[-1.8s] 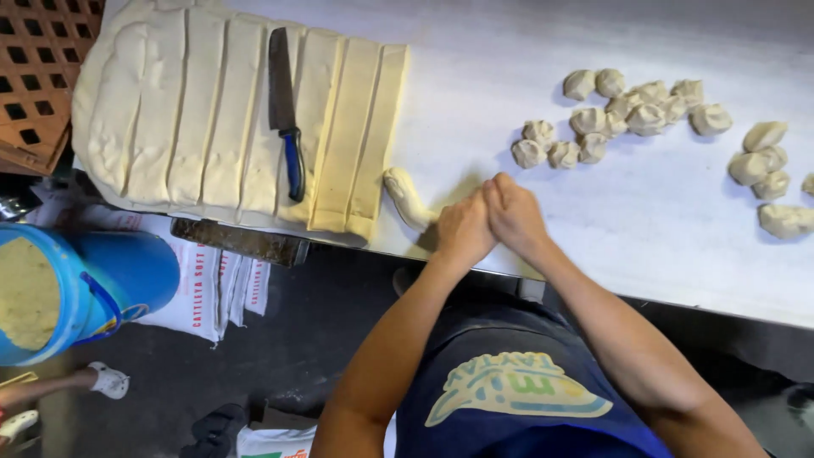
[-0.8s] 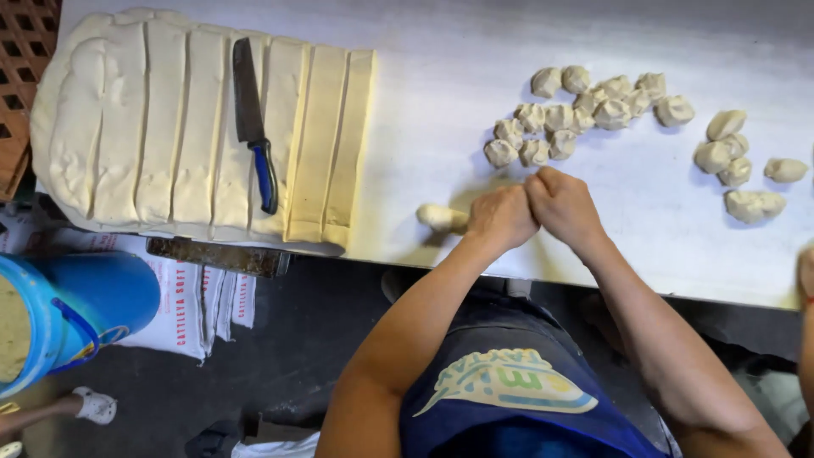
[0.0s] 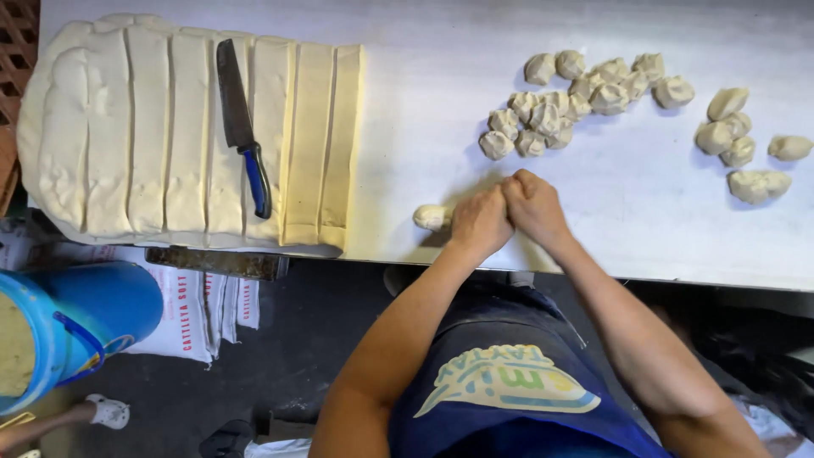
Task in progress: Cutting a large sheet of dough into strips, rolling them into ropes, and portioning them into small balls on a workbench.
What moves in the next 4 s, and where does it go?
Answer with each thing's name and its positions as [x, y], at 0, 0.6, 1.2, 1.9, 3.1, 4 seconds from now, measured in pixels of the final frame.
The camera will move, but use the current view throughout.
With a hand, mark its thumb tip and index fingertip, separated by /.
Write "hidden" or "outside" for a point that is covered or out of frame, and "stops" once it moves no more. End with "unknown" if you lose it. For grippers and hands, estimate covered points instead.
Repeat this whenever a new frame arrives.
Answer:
short dough rope: [453, 214] [457, 207] [527, 197] [511, 185] [492, 197] hidden
left hand: [505, 218]/[500, 201] [457, 216]/[456, 200] [536, 238]/[533, 177] [522, 183]/[513, 188] [497, 209]/[491, 208] [443, 213]/[441, 208]
right hand: [506, 179]/[506, 187] [463, 188]/[465, 196] [602, 203]/[629, 190] [542, 267]/[522, 284] [498, 187]/[498, 189] [631, 147]/[650, 129]

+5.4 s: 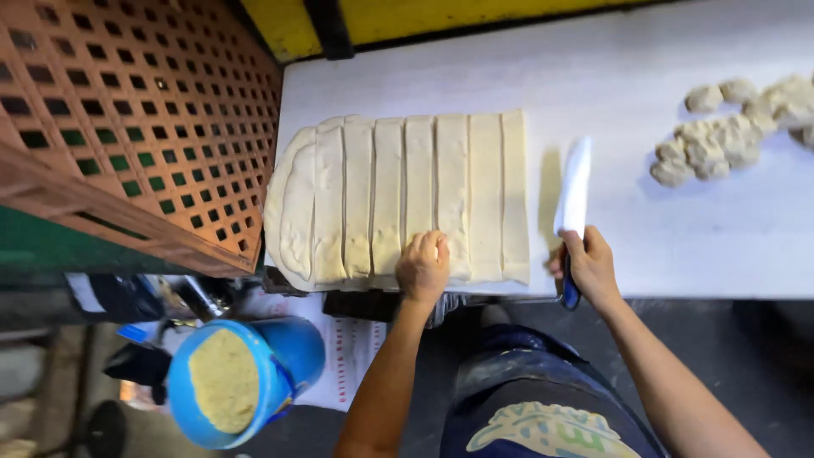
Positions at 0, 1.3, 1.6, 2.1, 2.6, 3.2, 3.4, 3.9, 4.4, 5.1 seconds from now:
knife with blue handle: [571, 223] [509, 251] [502, 347] [471, 177] [472, 287] [438, 226] [437, 172] [431, 263] [514, 361] [396, 200]
left hand: [443, 242]/[442, 236] [470, 270]/[465, 268] [475, 264]/[468, 261] [427, 263]/[427, 249] [441, 282]/[435, 255] [405, 272]/[404, 256] [392, 262]/[392, 250] [401, 291]/[394, 245] [415, 286]/[390, 244] [455, 178]/[466, 166]
right hand: [565, 227]/[564, 239] [490, 265]/[498, 226] [501, 383]/[502, 329] [455, 183]/[460, 149] [454, 302]/[458, 259] [420, 248]/[426, 202] [415, 177]/[421, 146] [411, 276]/[416, 232] [502, 373]/[512, 339] [505, 126]/[498, 121]

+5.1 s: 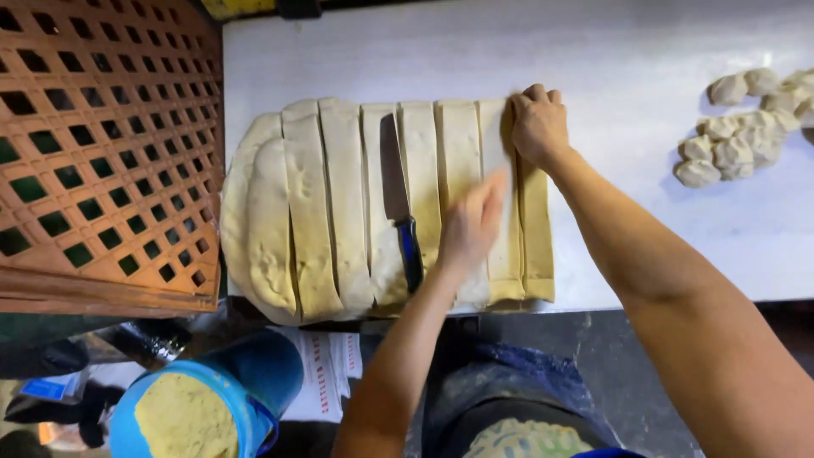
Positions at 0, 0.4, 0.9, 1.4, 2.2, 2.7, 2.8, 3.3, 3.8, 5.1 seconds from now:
narrow dough strip: [535, 201] [553, 200] [639, 222] [668, 226] [638, 206] [661, 259] [634, 251] [656, 252] [627, 256] [606, 254]
left hand: [498, 190]/[503, 171] [580, 138]/[561, 130] [657, 142]/[637, 129] [641, 220]/[624, 193] [668, 220]/[629, 215] [749, 265]/[731, 233] [731, 238]/[711, 210] [732, 280]/[708, 245] [746, 257]/[739, 235] [713, 248]/[698, 225]
right hand: [524, 112]/[513, 104] [557, 266]/[564, 240] [770, 253]/[741, 243] [660, 254]/[650, 217] [707, 215]/[701, 211] [740, 279]/[727, 242] [712, 243]/[707, 211] [758, 257]/[763, 232] [798, 223]/[773, 208] [722, 233]/[711, 203]

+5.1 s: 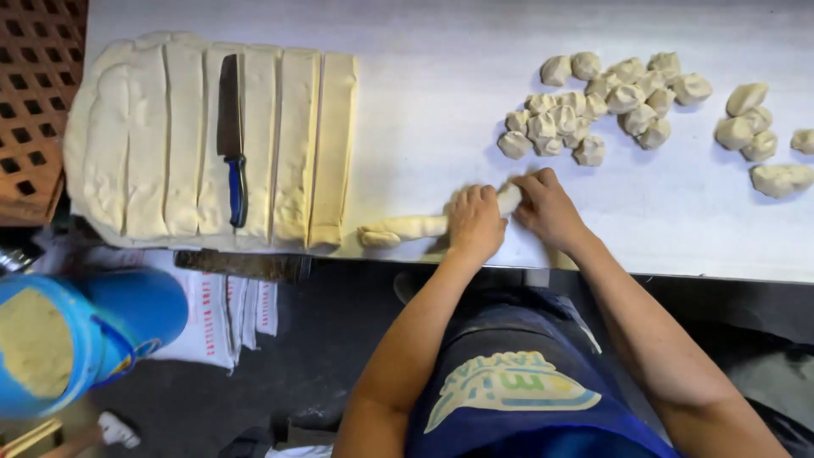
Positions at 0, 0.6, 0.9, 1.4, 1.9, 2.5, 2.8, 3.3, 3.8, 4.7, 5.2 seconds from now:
narrow dough strip: [439, 224] [439, 226] [432, 206] [408, 228] [414, 224] [404, 227] [402, 223] [392, 225] [391, 219] [399, 207] [423, 214]
left hand: [503, 223]/[491, 199] [511, 220]/[511, 217] [521, 166]/[503, 175] [470, 234]/[462, 200] [496, 191]/[476, 194] [459, 212]/[456, 202] [464, 183]/[455, 192] [423, 226]/[412, 199] [453, 193]/[430, 184] [434, 205]/[434, 206] [408, 218]/[408, 192]
right hand: [518, 210]/[514, 181] [518, 188]/[523, 208] [501, 276]/[524, 294] [474, 191]/[475, 215] [486, 279]/[491, 303] [456, 185]/[465, 205] [459, 302]/[487, 307] [420, 195]/[426, 216] [423, 309]/[424, 301] [447, 196]/[465, 210] [440, 232]/[441, 190]

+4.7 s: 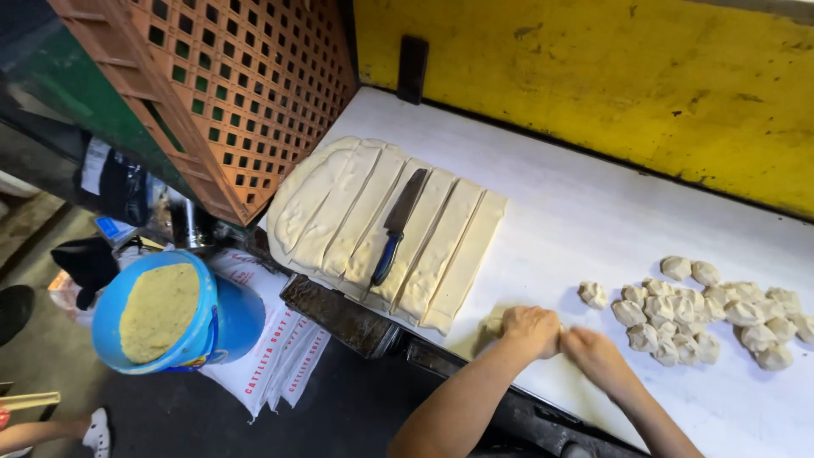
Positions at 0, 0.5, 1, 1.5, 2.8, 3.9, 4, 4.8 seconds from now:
narrow dough strip: [515, 326] [531, 341] [549, 345] [556, 332] [572, 345] [618, 391] [618, 377] hidden
left hand: [552, 336]/[546, 337] [520, 338]/[526, 316] [549, 367]/[555, 326] [567, 339]/[555, 332] [592, 353]/[583, 340] [623, 412]/[639, 383] [618, 398]/[614, 344] [499, 323]/[514, 359]
right hand: [563, 333]/[578, 353] [541, 365]/[553, 327] [566, 330]/[564, 346] [574, 380]/[577, 398] [582, 321]/[588, 341] [630, 383]/[619, 366] [634, 367]/[615, 360] [555, 328]/[551, 331]

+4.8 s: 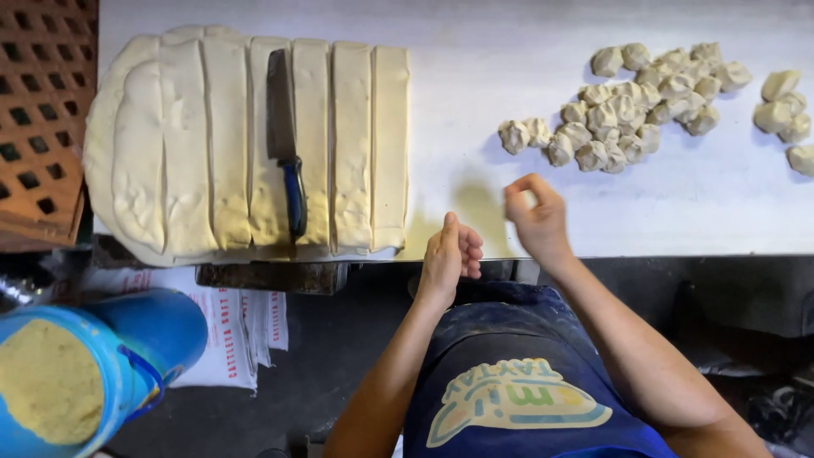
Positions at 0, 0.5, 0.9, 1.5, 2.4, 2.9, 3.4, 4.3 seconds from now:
thick dough strip: [352, 146] [352, 146] [352, 146] [352, 146] [359, 149] [361, 142] [425, 207] [518, 197]
left hand: [449, 214]/[479, 243] [533, 210]/[539, 240] [486, 190]/[469, 207] [484, 182]/[468, 198] [306, 57]/[304, 28] [392, 58]/[382, 73] [365, 180]/[359, 85] [498, 155]/[489, 122]
right hand: [510, 191]/[506, 196] [513, 194]/[530, 200] [530, 154]/[521, 119] [631, 104]/[640, 68] [353, 87]/[340, 44] [393, 149]/[404, 110] unknown

